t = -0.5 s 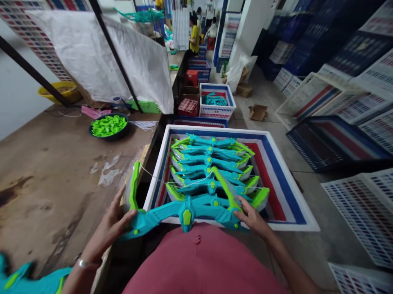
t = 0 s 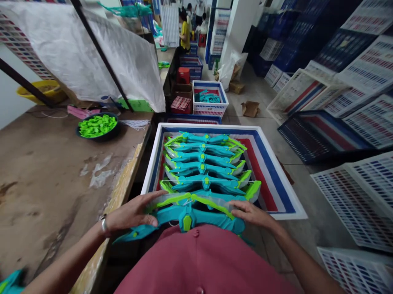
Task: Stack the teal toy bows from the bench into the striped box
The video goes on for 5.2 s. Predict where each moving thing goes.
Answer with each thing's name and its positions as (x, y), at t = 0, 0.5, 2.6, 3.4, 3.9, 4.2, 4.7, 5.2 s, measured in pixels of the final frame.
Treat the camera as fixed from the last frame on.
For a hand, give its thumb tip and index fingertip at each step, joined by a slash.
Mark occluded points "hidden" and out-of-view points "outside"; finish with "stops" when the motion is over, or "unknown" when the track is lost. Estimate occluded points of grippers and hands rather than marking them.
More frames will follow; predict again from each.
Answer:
teal and green toy bow: (187, 218) (196, 215) (171, 163) stops
teal and green toy bow: hidden hidden outside (113, 234) (170, 217) (184, 211) (187, 206) (191, 208)
left hand: (159, 222)/(167, 192) (170, 218)/(183, 187) (4, 278)/(20, 269) (84, 278)/(119, 233) (61, 231)/(118, 220) (72, 253)/(114, 199) (103, 217)/(109, 197) unknown
right hand: (229, 210)/(222, 208) (228, 217)/(217, 209) (168, 194)/(176, 187) (175, 154)/(171, 122) (234, 183)/(232, 176) (246, 191)/(246, 182) (251, 207)/(245, 179) (238, 210)/(231, 201)

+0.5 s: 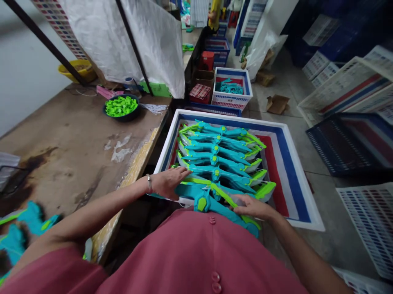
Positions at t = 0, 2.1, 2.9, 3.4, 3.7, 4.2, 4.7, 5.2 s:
teal and green toy bow: (203, 202) (184, 149) stops
teal and green toy bow: hidden (36, 210) (138, 194) (184, 194) (198, 191) (197, 187) (201, 193) (192, 187)
left hand: (178, 199)/(193, 174) (49, 217)/(59, 214) (105, 230)/(134, 201) (90, 187)/(134, 190) (97, 207)/(132, 171) (122, 185)/(128, 169) unknown
right hand: (235, 209)/(224, 201) (179, 178)/(186, 173) (194, 136)/(193, 103) (249, 177)/(247, 170) (260, 187)/(262, 179) (265, 203)/(263, 174) (249, 205)/(241, 195) (255, 195)/(246, 183)

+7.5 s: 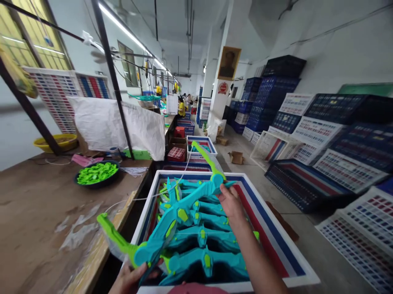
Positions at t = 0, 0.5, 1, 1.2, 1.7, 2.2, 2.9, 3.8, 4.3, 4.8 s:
teal and green toy bow: (181, 213) (124, 262) (160, 293) outside outside (179, 281) (190, 200) (185, 217) (176, 214) (176, 214)
right hand: (221, 183)/(220, 181) (241, 233)/(212, 218) (191, 263)/(184, 247) (188, 284)/(181, 271) (201, 290)/(187, 252) (204, 269)/(194, 259) (200, 208)/(202, 209) (201, 218)/(209, 213) unknown

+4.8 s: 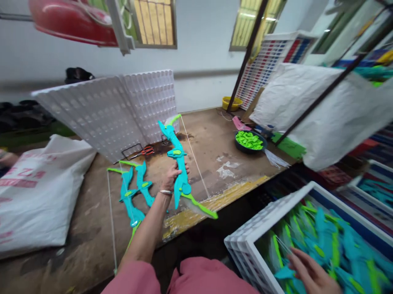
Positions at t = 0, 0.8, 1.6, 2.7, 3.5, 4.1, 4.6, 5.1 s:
teal and green toy bow: (178, 153) (233, 182) (290, 208) (310, 252) (298, 262) (291, 292) outside outside
left hand: (183, 169)/(185, 164) (262, 203)/(256, 190) (239, 170)/(232, 165) (254, 214)/(233, 198) (217, 203)/(216, 193) (234, 202)/(224, 190) (279, 214)/(264, 204) (278, 215)/(265, 207)

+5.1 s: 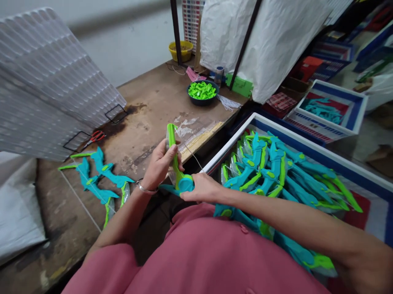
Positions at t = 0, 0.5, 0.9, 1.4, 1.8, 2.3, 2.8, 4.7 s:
teal and green toy bow: (225, 211) (224, 214) (222, 205) (216, 208) (213, 212) (215, 213) (234, 225) hidden
left hand: (180, 146)/(180, 144) (186, 150)/(184, 149) (174, 148)/(176, 149) (182, 148)/(182, 153) (206, 169)/(202, 175) (211, 200)/(214, 199) (226, 220)/(238, 205) unknown
right hand: (182, 195)/(192, 195) (183, 195)/(193, 192) (183, 195)/(196, 189) (177, 208)/(189, 202) (173, 217)/(185, 202) (239, 190)/(237, 179) (262, 242)/(252, 229) unknown

